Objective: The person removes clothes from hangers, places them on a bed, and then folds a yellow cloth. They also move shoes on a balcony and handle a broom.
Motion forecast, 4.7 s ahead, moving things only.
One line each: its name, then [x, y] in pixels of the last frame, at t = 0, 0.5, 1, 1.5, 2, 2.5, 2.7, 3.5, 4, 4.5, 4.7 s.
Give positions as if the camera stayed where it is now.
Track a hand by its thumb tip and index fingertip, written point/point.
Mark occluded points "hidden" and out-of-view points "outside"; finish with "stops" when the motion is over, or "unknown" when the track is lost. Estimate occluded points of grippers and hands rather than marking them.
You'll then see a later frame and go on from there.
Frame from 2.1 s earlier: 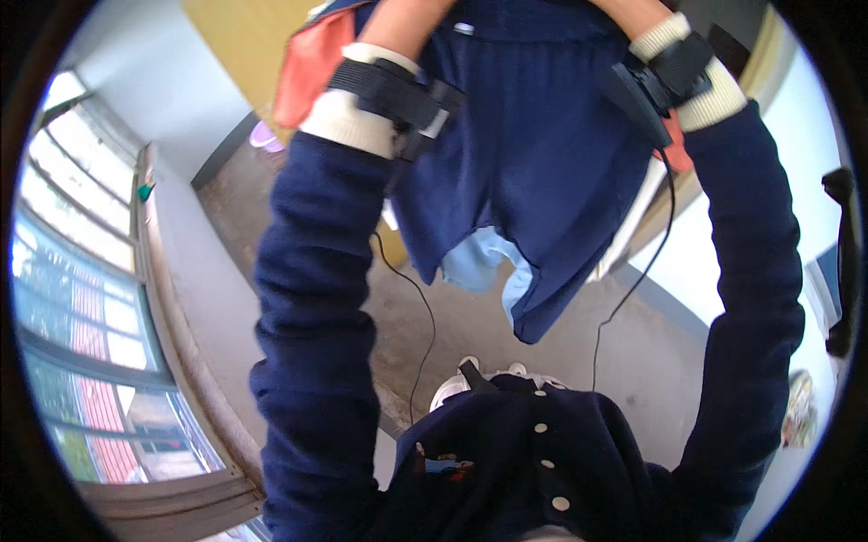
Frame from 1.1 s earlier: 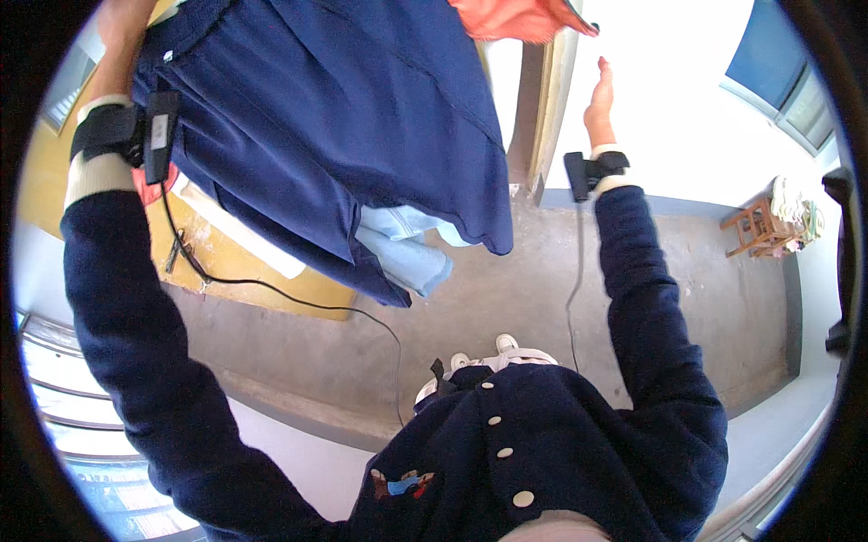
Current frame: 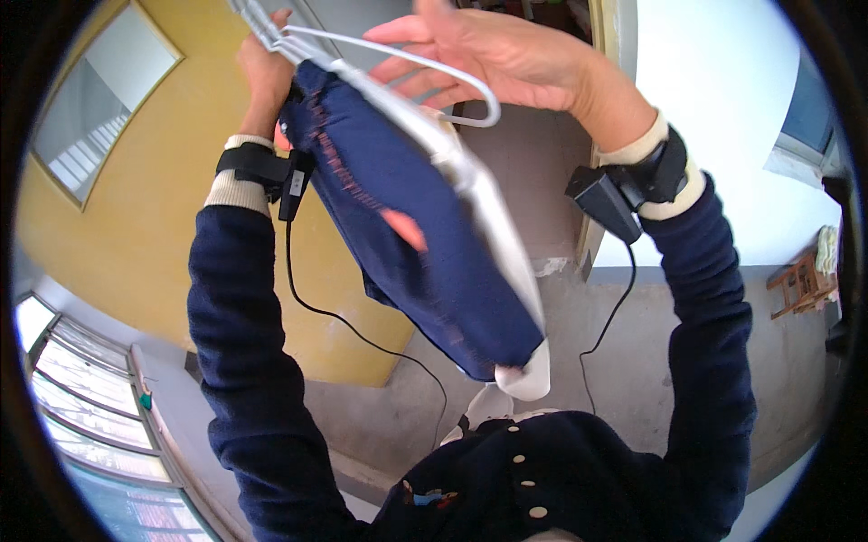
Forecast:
bunch of clothes on hangers: [414, 217] [397, 193] [439, 144] [434, 153] [440, 169] [491, 185] [490, 196] [523, 264] [527, 284] [526, 285] [519, 292]
left hand: [284, 19]/[283, 20] [303, 17]/[299, 25] outside outside [391, 22]/[381, 27] [374, 133]/[356, 67] [473, 280]/[429, 217] [528, 323]/[486, 298] [537, 331]/[506, 310] [532, 322]/[503, 306] [525, 327]/[496, 311]
right hand: [425, 38]/[381, 69] [401, 66]/[402, 49] [471, 16]/[471, 1] [415, 1]/outside outside outside [522, 8]/[517, 4] [458, 88]/[462, 79] [466, 152]/[471, 141] [475, 181]/[476, 172] [469, 192]/[471, 182]

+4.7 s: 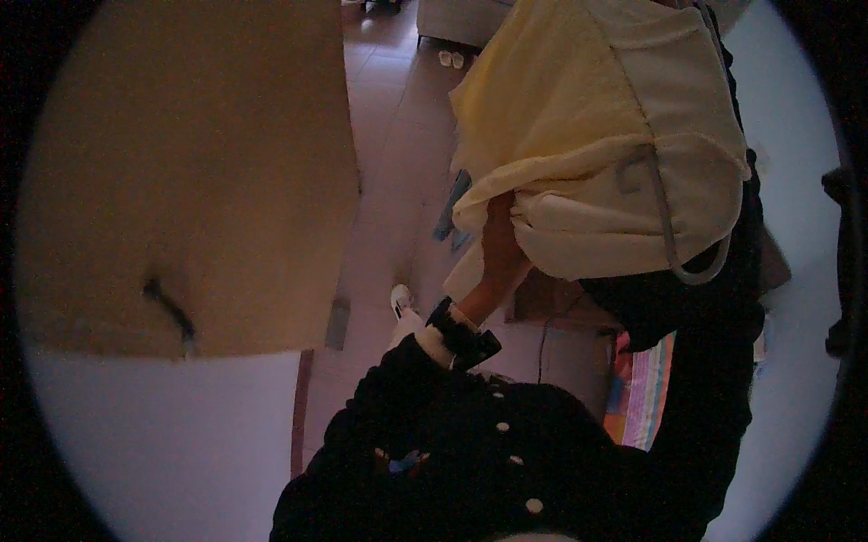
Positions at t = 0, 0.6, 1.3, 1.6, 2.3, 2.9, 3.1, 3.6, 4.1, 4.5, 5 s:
bunch of clothes on hangers: [604, 156] [545, 140] [336, 63] [300, 47] [134, 82] [85, 118] [82, 128] [65, 133] [48, 143] hidden hidden
left hand: [554, 232]/[517, 186] [496, 204]/[470, 189] [384, 163]/[345, 148] [349, 126]/[295, 121] [173, 112]/[149, 122] [106, 135]/[91, 149] [102, 134]/[89, 147] [83, 141]/[74, 151] [61, 145]/[55, 154] [49, 151]/[44, 160] unknown
right hand: outside outside outside outside [91, 53]/[89, 54] unknown

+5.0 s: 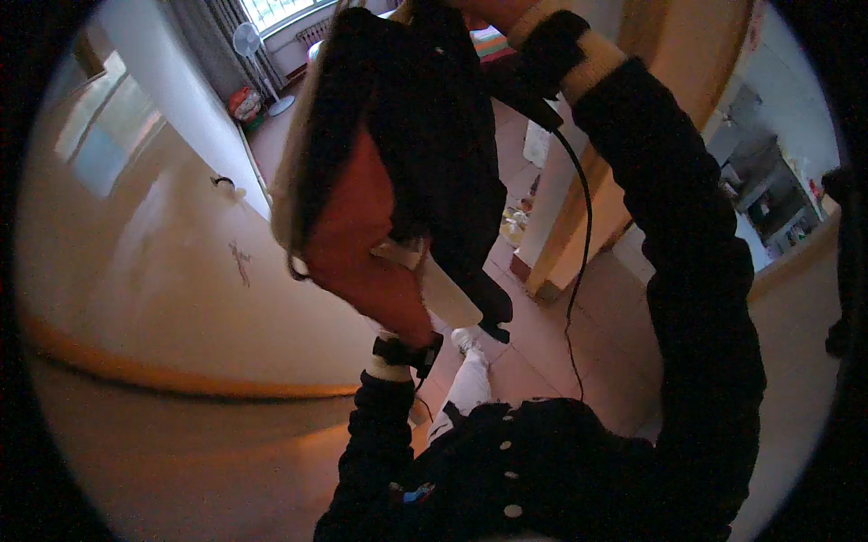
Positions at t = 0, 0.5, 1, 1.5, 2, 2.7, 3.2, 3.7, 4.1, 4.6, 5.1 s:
bunch of clothes on hangers: [393, 169] [318, 121] [270, 162] [285, 113] [327, 64] [450, 25] [478, 22] [484, 39] [486, 24] [497, 24] [490, 63]
pink neck pillow: hidden hidden hidden [517, 72] [517, 72] [517, 72] [517, 72] [519, 89] [523, 64] [542, 37] [542, 37]
left hand: [425, 245]/[400, 223] [336, 190]/[325, 182] [311, 232]/[307, 229] [308, 197]/[311, 197] [337, 116]/[343, 118] outside [477, 2]/[479, 5] [499, 37]/[501, 39] [501, 25]/[505, 26] [518, 21]/[516, 22] [525, 44]/[515, 46]
right hand: outside outside [230, 31]/[232, 27] [243, 7]/outside outside outside [514, 45]/[516, 42] [528, 85]/[521, 75] [529, 51]/[524, 48] [555, 23]/[554, 25] [529, 51]/[528, 57]

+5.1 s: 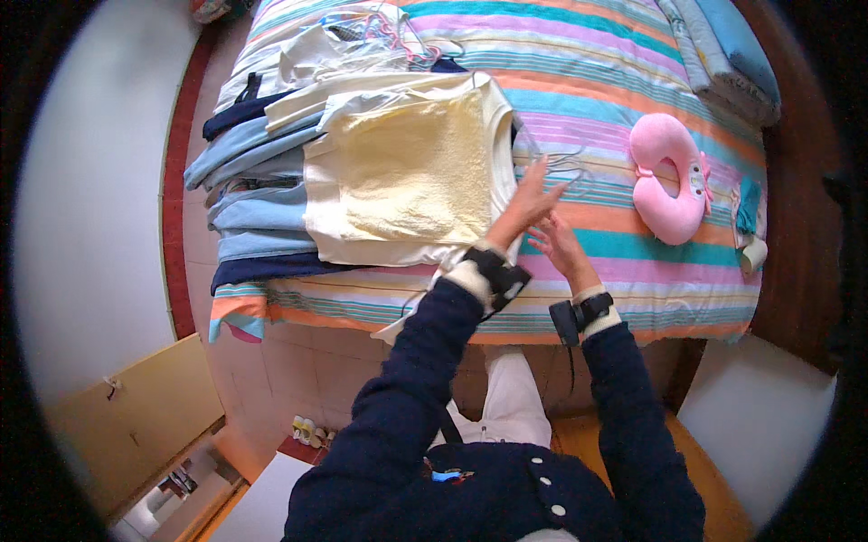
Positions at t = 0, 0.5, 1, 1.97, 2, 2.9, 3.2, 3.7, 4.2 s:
bunch of clothes on hangers: [387, 176] [389, 179] [395, 178] [379, 182] [377, 181] [264, 251] [267, 232] [272, 222] [214, 211]
striped bed sheet: [542, 129] [542, 129] [542, 129] [542, 129] [542, 129] [223, 173] [218, 149] [230, 145] [201, 212]
left hand: [560, 185]/[544, 159] [376, 223]/[354, 214] [368, 215]/[359, 207] [330, 190]/[346, 175] [326, 192]/[336, 175] [208, 386]/[208, 380] [206, 351]/[210, 345] [234, 258]/[258, 260] [186, 216]/[201, 207]
right hand: [541, 211]/[533, 209] [488, 218]/[495, 222] [492, 234]/[502, 230] [459, 212]/[469, 203] [456, 215]/[466, 205] [236, 296]/[246, 273] [235, 271]/[244, 249] [258, 303]/[264, 271] [226, 300]/[232, 284]

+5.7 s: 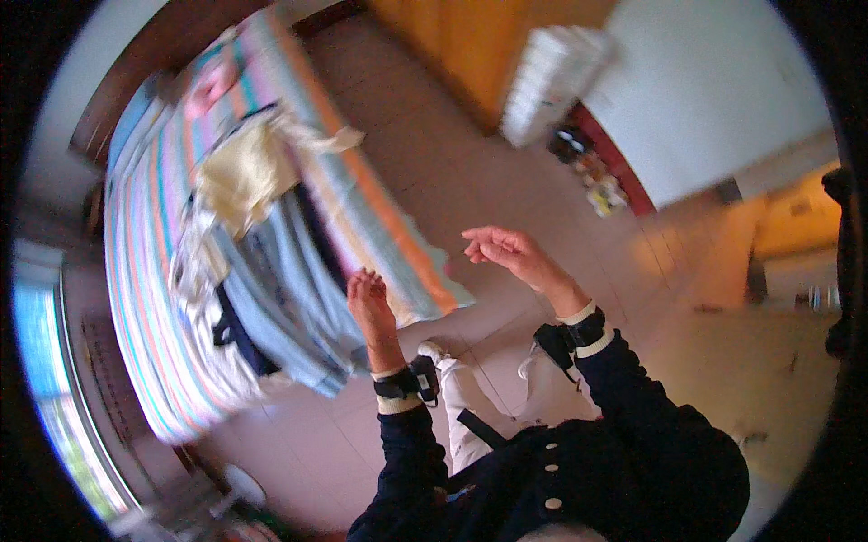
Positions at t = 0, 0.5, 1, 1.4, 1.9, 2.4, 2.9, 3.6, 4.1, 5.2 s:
left hand: [366, 277]/[364, 273] [701, 227]/[702, 230] [780, 191]/[776, 192] [807, 214]/[804, 210] [810, 222]/[808, 221] [825, 313]/[824, 311] [820, 369]/[819, 370] unknown
right hand: [485, 246]/[467, 240] [770, 308]/[762, 314] [807, 270]/[803, 271] [820, 263]/[815, 260] [824, 285]/[821, 281] [822, 344]/[821, 341] [816, 392]/[814, 389] unknown

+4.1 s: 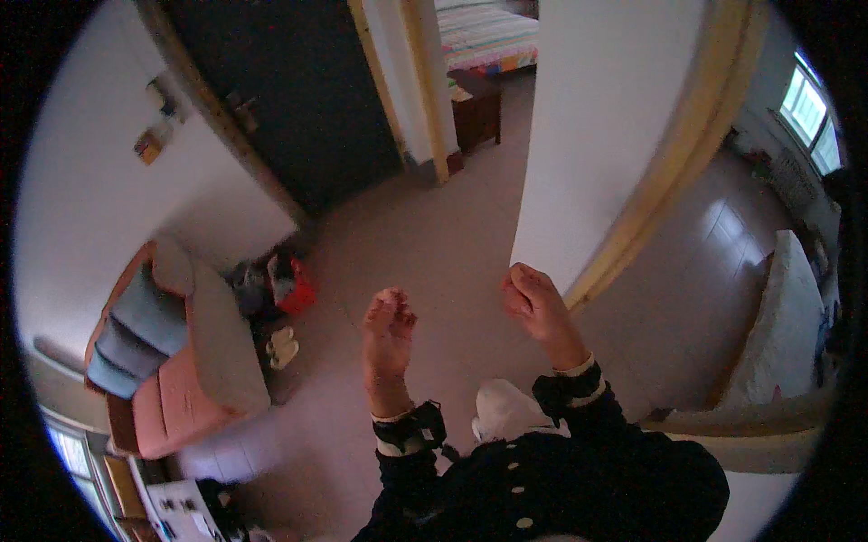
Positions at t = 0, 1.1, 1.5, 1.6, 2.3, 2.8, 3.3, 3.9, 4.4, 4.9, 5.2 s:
left hand: [385, 298]/[392, 302] [509, 43]/[510, 45] [558, 22]/[559, 23] [562, 21]/[562, 23] [635, 21]/[634, 23] [663, 26]/[667, 28] [701, 41]/[703, 43] [715, 46]/[717, 48] [728, 53]/[729, 54] [745, 70]/[745, 71] [754, 79]/[754, 79]
right hand: [521, 268]/[506, 287] [550, 52]/[545, 54] [592, 29]/[586, 32] [600, 31]/[593, 33] [662, 31]/[655, 32] [689, 37]/[683, 37] [717, 52]/[713, 51] [732, 57]/[729, 57] [748, 69]/[745, 67] [761, 90]/[760, 90] [766, 96]/[765, 99]

